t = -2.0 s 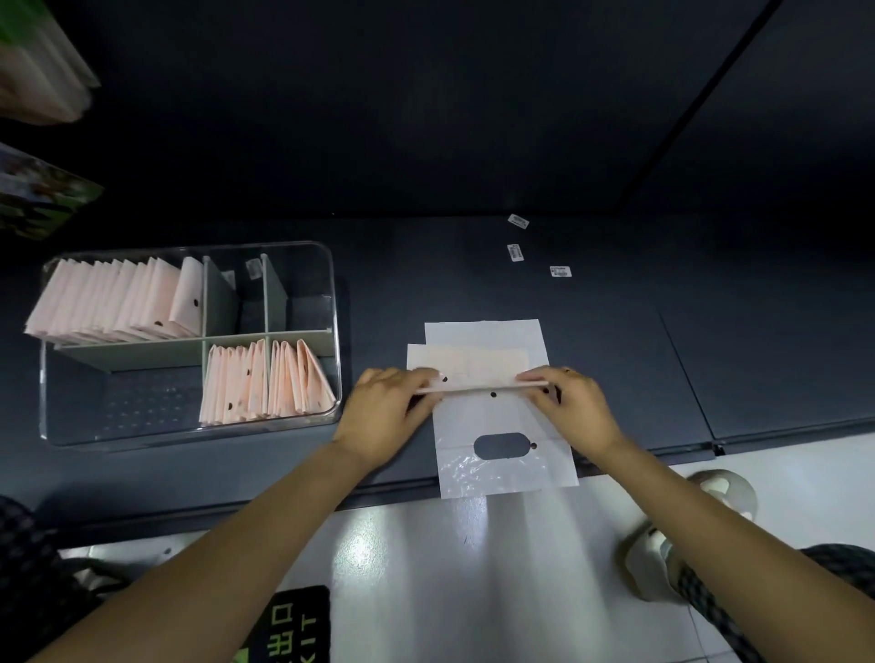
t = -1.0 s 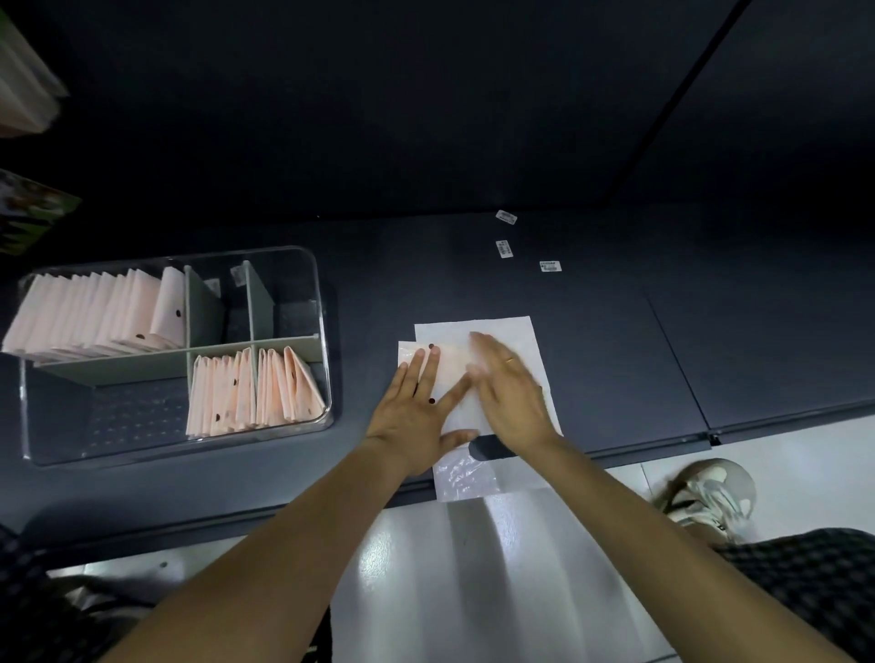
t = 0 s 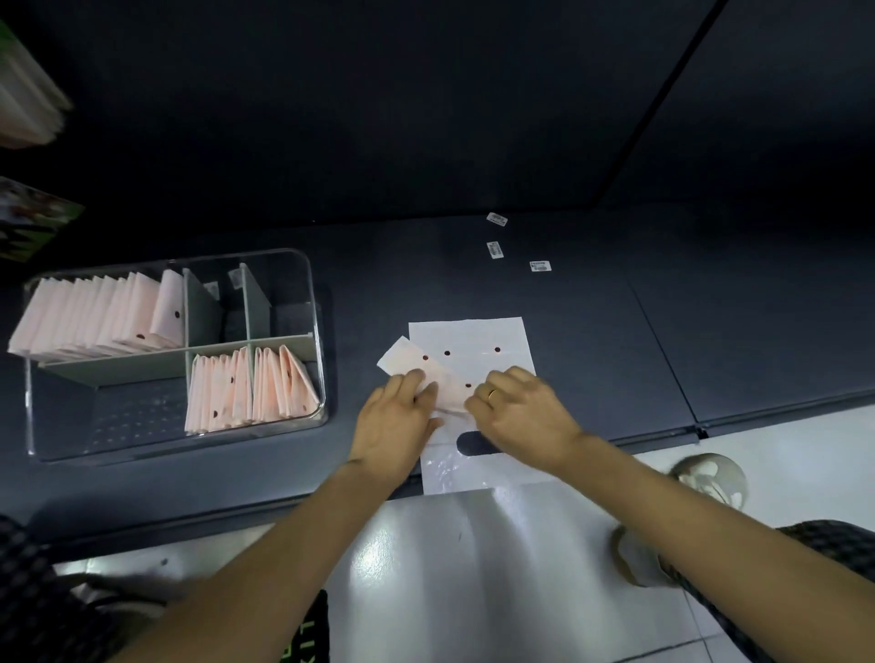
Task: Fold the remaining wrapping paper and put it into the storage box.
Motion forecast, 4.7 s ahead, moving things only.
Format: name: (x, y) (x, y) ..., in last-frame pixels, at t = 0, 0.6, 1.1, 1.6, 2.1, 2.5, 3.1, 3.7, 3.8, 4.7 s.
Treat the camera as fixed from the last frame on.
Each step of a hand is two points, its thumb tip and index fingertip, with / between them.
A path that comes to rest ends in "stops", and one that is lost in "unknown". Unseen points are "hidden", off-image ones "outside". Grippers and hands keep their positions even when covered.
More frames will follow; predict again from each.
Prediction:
folded pale pink dotted wrapping bag: (435, 380) (441, 407) (442, 401) (435, 423) (439, 410) (420, 384) (357, 426) (295, 368) (297, 368) (280, 375)
left hand: (439, 414)/(430, 382) (420, 424)/(413, 420) (441, 482)/(430, 429) (456, 494)/(456, 425) (456, 494)/(455, 425) (407, 410)/(382, 371) (337, 398)/(338, 404) (276, 390)/(275, 387) (276, 390)/(276, 388) (269, 390)/(281, 379)
right hand: (485, 427)/(496, 421) (448, 432)/(460, 438) (450, 422)/(466, 407) (436, 394)/(426, 383) (443, 380)/(455, 364) (440, 364)/(443, 367) (365, 421)/(370, 430) (303, 362)/(309, 372) (301, 361)/(309, 366) (299, 384)/(305, 399)

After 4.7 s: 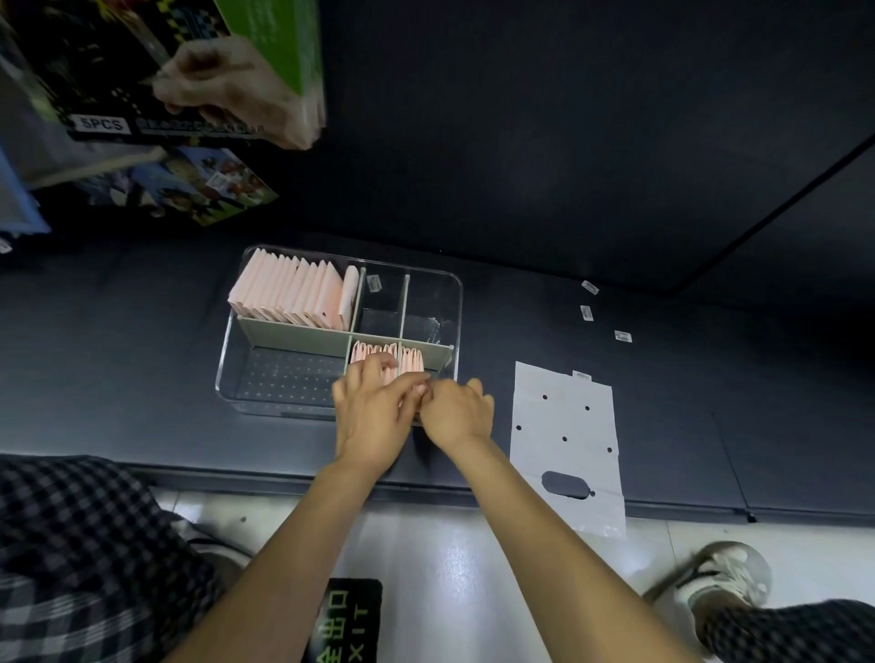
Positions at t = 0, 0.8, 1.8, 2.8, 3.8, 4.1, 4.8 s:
pale pink dotted wrapping bag with cut-out handle: (566, 446) (565, 447) (551, 427) (554, 427) (550, 425) (552, 423) (539, 424)
left hand: (415, 385)/(422, 377) (515, 518)/(516, 476) (536, 496)/(531, 438) (534, 510)/(533, 444) (513, 458)/(510, 441) (544, 433)/(525, 438) (530, 451)/(534, 414)
right hand: (434, 386)/(428, 400) (574, 536)/(575, 486) (565, 402)/(569, 408) (530, 486)/(531, 440) (591, 470)/(595, 462) (582, 472)/(585, 449) (577, 412)/(595, 404)

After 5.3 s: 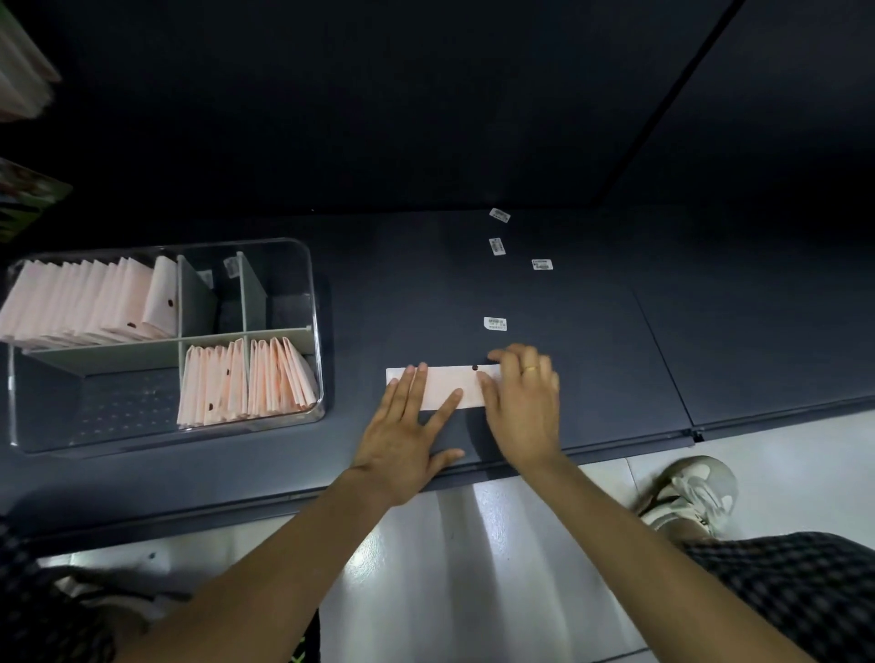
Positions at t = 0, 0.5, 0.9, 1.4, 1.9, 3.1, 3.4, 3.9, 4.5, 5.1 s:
pale pink dotted wrapping bag with cut-out handle: (450, 387) (451, 386) (446, 407) (444, 428) (451, 406) (439, 407) (432, 409) (438, 410) (421, 460) (349, 403)
left hand: (464, 444)/(458, 381) (461, 446)/(456, 383) (452, 488)/(434, 421) (416, 498)/(434, 459) (424, 405)/(423, 404) (449, 492)/(438, 420) (454, 504)/(449, 425) (450, 508)/(448, 430) (394, 463)/(390, 436) (305, 389)/(302, 365)
right hand: (486, 372)/(495, 356) (498, 387)/(493, 360) (479, 432)/(490, 437) (453, 514)/(450, 443) (452, 425)/(456, 426) (440, 415)/(453, 430) (434, 390)/(420, 391) (442, 387)/(442, 367) (437, 442)/(449, 447) (363, 394)/(368, 400)

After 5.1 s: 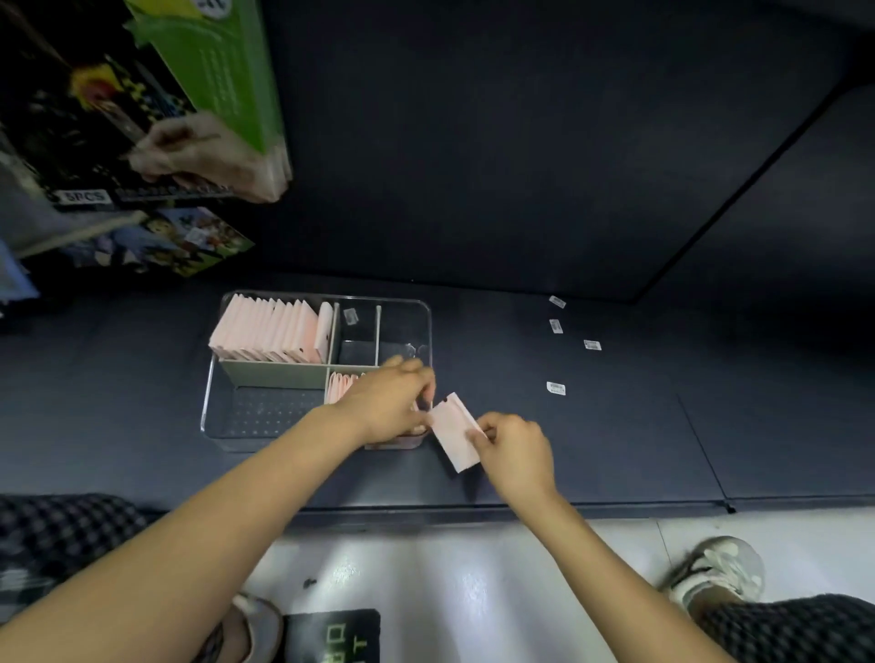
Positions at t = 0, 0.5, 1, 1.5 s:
pale pink dotted wrapping bag with cut-out handle: (457, 432) (424, 398) (409, 396) (412, 402)
left hand: (431, 415)/(429, 396) (407, 444)/(403, 416) (414, 442)/(412, 397) (407, 444)/(397, 380)
right hand: (471, 426)/(471, 432) (435, 395)/(440, 402) (409, 391)/(422, 407) (411, 397)/(432, 410)

